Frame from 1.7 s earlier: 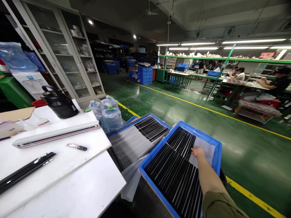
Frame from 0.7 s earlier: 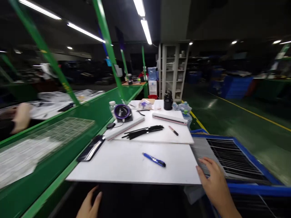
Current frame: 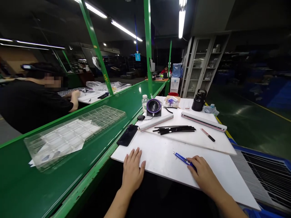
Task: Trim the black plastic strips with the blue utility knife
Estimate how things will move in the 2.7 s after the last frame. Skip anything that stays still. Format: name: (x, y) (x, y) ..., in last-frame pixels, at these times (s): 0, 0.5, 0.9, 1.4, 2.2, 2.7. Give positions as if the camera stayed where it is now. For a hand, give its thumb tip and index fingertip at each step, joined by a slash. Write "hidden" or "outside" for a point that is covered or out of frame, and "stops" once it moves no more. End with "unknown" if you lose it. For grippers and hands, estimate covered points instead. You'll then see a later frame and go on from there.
blue utility knife: (184, 160) (211, 158) (220, 160) (220, 160) (223, 162) (220, 160)
left hand: (143, 160)/(142, 150) (142, 161)/(143, 152) (143, 160)/(144, 151) (168, 174)/(165, 151) (180, 212)/(190, 206) (169, 201)/(170, 195)
right hand: (189, 164)/(186, 159) (219, 166)/(214, 159) (231, 171)/(224, 162) (229, 170)/(224, 163) stops

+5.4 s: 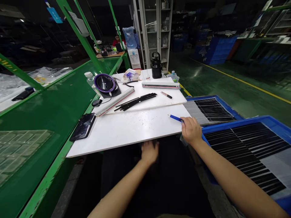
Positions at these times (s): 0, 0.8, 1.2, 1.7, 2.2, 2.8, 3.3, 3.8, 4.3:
blue utility knife: (176, 119) (177, 119) (177, 118) (177, 118) (177, 118) (177, 117) (177, 119) (176, 118) (175, 105)
left hand: (169, 149)/(164, 142) (158, 162)/(158, 151) (130, 168)/(129, 167) (125, 174)/(127, 175) (156, 214)/outside (158, 157)/(156, 154) (129, 157)/(130, 150) unknown
right hand: (183, 123)/(181, 118) (184, 123)/(181, 117) (184, 123)/(181, 118) (184, 123)/(182, 118) (184, 124)/(182, 118) (184, 123)/(182, 118) (184, 124)/(182, 119) (182, 126)/(179, 118) (177, 107)/(173, 109)

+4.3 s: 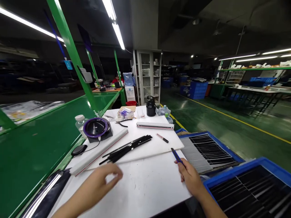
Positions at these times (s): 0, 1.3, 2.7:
blue utility knife: (177, 157) (178, 155) outside
left hand: (116, 187)/(117, 181) (129, 142)/(129, 145) unknown
right hand: (180, 162)/(175, 161) (180, 162)/(176, 159) outside

